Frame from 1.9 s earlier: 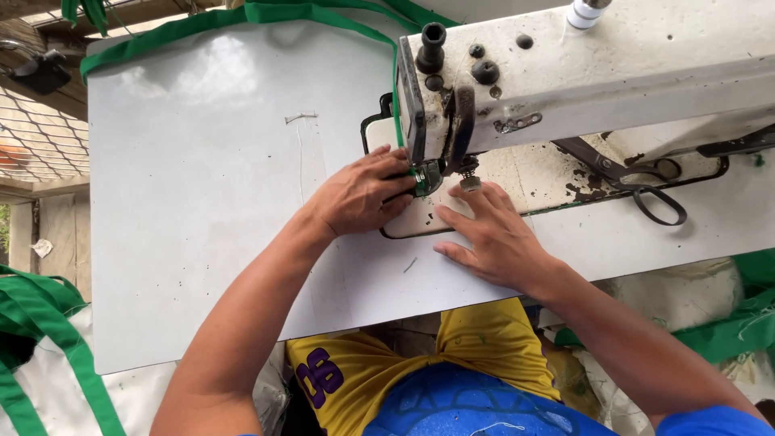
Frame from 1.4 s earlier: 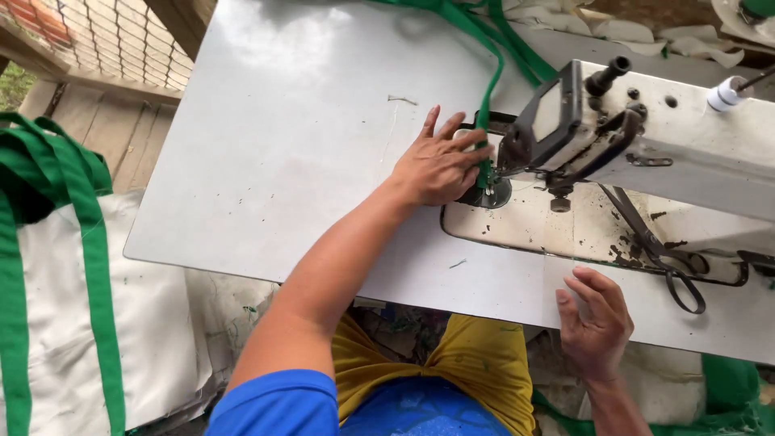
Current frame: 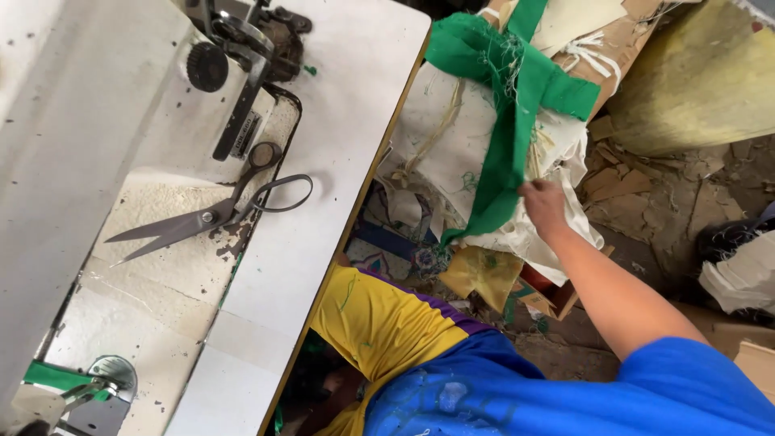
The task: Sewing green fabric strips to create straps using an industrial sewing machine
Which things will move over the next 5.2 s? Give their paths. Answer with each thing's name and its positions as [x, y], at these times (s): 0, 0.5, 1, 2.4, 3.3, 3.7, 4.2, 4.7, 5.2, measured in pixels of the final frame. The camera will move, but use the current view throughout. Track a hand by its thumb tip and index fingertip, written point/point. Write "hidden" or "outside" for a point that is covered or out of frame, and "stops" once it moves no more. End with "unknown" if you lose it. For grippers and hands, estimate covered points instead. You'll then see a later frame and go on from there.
green fabric strip: [506, 163] [442, 233] [361, 275] outside outside outside outside outside outside
right hand: [519, 190]/[522, 195] [397, 306]/[388, 306] [429, 205]/[422, 197] outside/[310, 415] outside outside outside outside outside

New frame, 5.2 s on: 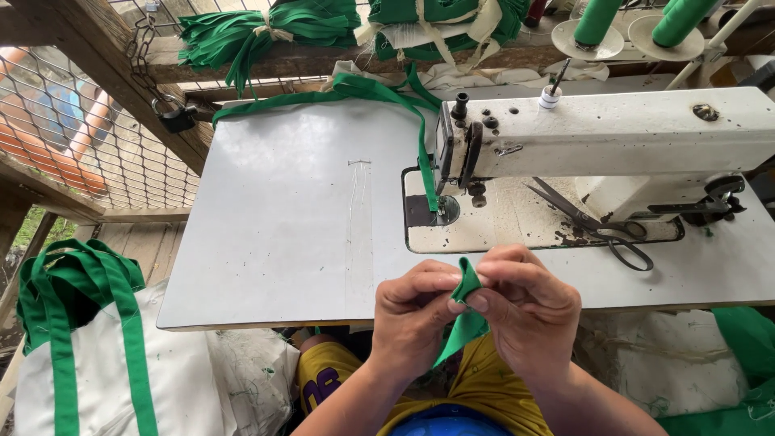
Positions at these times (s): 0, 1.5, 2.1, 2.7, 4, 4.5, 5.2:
green fabric strip: [466, 309] [456, 272] [465, 299] [455, 270] [433, 287] [428, 289] [413, 281]
left hand: [462, 306]/[456, 287] [457, 256]/[451, 264] [460, 287]/[465, 272] [443, 262]/[444, 255] [435, 242]/[440, 249] [435, 286]/[421, 233] [403, 224]/[401, 230]
right hand: [474, 301]/[481, 275] [473, 260]/[477, 258] [482, 286]/[481, 274] [466, 266]/[468, 256] [442, 250]/[440, 248] [442, 274]/[444, 267] [415, 296]/[421, 277]

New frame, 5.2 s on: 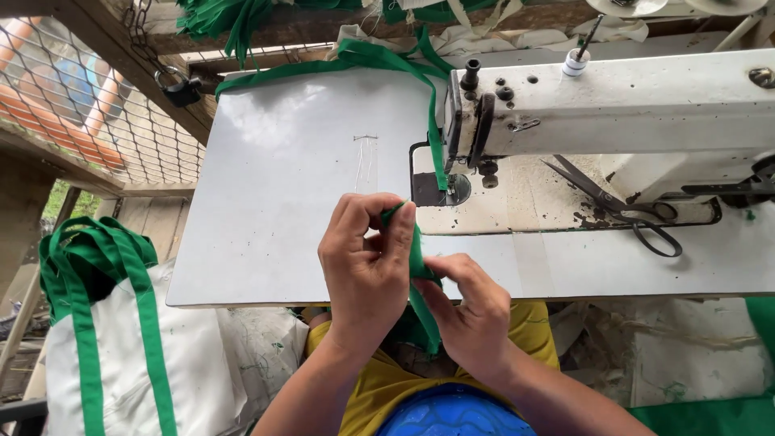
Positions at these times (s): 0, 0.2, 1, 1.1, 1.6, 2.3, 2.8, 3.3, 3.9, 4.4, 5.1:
green fabric strip: [415, 266] [407, 264] [408, 283] [425, 281] [435, 273] [434, 272] [434, 272] [436, 274] [433, 274] [437, 256] [425, 273]
left hand: [404, 207]/[402, 213] [410, 213]/[407, 214] [394, 228]/[395, 225] [408, 234]/[412, 231] [423, 228]/[419, 219] [427, 237]/[421, 214] [423, 244]/[409, 206] [422, 246]/[408, 203] [428, 261]/[419, 209] [437, 261]/[419, 223] [423, 264]/[424, 259]
right hand: [418, 282]/[425, 262] [408, 302]/[399, 290] [426, 296]/[410, 285] [445, 284]/[431, 266] [418, 242]/[435, 233] [430, 235]/[428, 222] [432, 235]/[433, 233] [437, 243]/[431, 235] [446, 250]/[454, 239] [457, 241]/[450, 240] [449, 268]/[450, 262]

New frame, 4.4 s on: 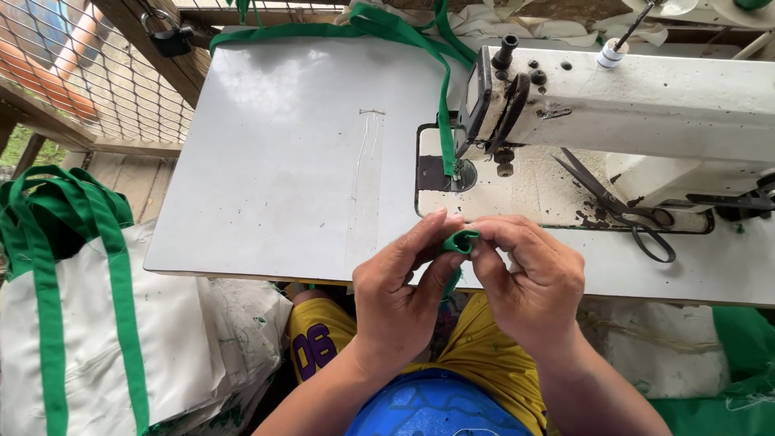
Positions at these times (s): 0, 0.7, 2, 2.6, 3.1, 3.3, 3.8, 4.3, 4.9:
green fabric strip: [458, 249] [444, 266] [449, 310] [451, 313] [441, 312] [433, 314] [441, 313] [451, 314] [455, 334]
left hand: [456, 254]/[444, 213] [446, 257]/[447, 252] [434, 300]/[442, 296] [443, 297]/[461, 292] [442, 298]/[435, 295] [442, 321]/[444, 271] [437, 312]/[441, 275] [443, 317]/[444, 290] [436, 327]/[453, 323]
right hand: [480, 235]/[472, 233] [469, 263]/[471, 257] [467, 318]/[475, 311] [468, 300]/[467, 301] [469, 310]/[459, 311] [460, 305]/[456, 305] [470, 322]/[457, 315] [471, 316]/[474, 319] [473, 324]/[471, 326]

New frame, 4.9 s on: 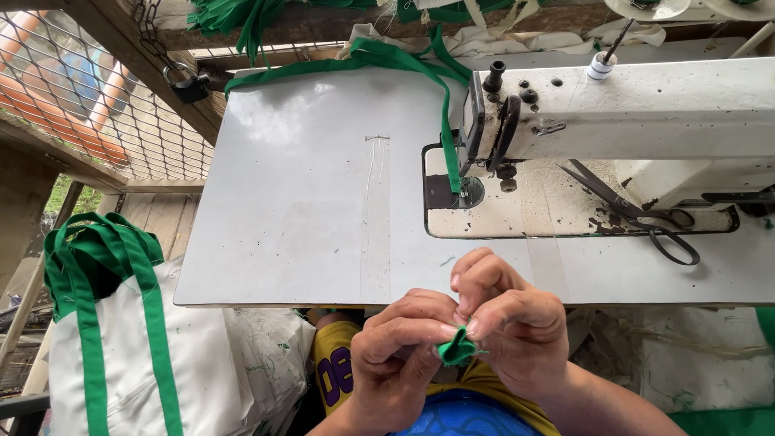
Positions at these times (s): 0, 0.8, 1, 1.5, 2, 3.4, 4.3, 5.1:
green fabric strip: [458, 349] [429, 318] [421, 322] [409, 288] [418, 314] [398, 298] [432, 270] [441, 265]
left hand: [438, 343]/[454, 337] [429, 321]/[430, 302] [424, 308]/[425, 304] [400, 277]/[405, 275] [390, 283]/[393, 279] [373, 264]/[372, 257] [432, 210]/[437, 196] [437, 212]/[442, 191]
right hand: [474, 337]/[473, 340] [440, 318]/[443, 300] [430, 321]/[440, 296] [408, 299]/[422, 294] [437, 305]/[427, 301] [408, 308]/[402, 296] [428, 252]/[425, 251] [447, 266]/[447, 251]

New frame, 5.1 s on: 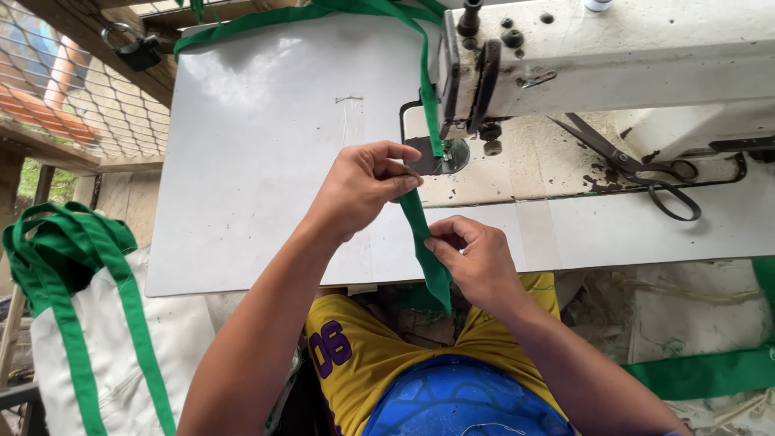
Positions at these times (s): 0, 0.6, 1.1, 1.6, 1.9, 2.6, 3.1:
green fabric strip: [424, 242] [457, 229] stops
left hand: [416, 186]/[421, 160] [460, 177]/[462, 165] [452, 182]/[451, 180] [450, 190]/[443, 174] [446, 176]/[441, 159] [443, 161]/[440, 143] [443, 161]/[441, 141]
right hand: [431, 243]/[430, 226] [465, 232]/[455, 230] [456, 229]/[452, 226] [448, 219]/[454, 220] [450, 205]/[452, 205] [452, 189]/[447, 186] [453, 197]/[446, 187]

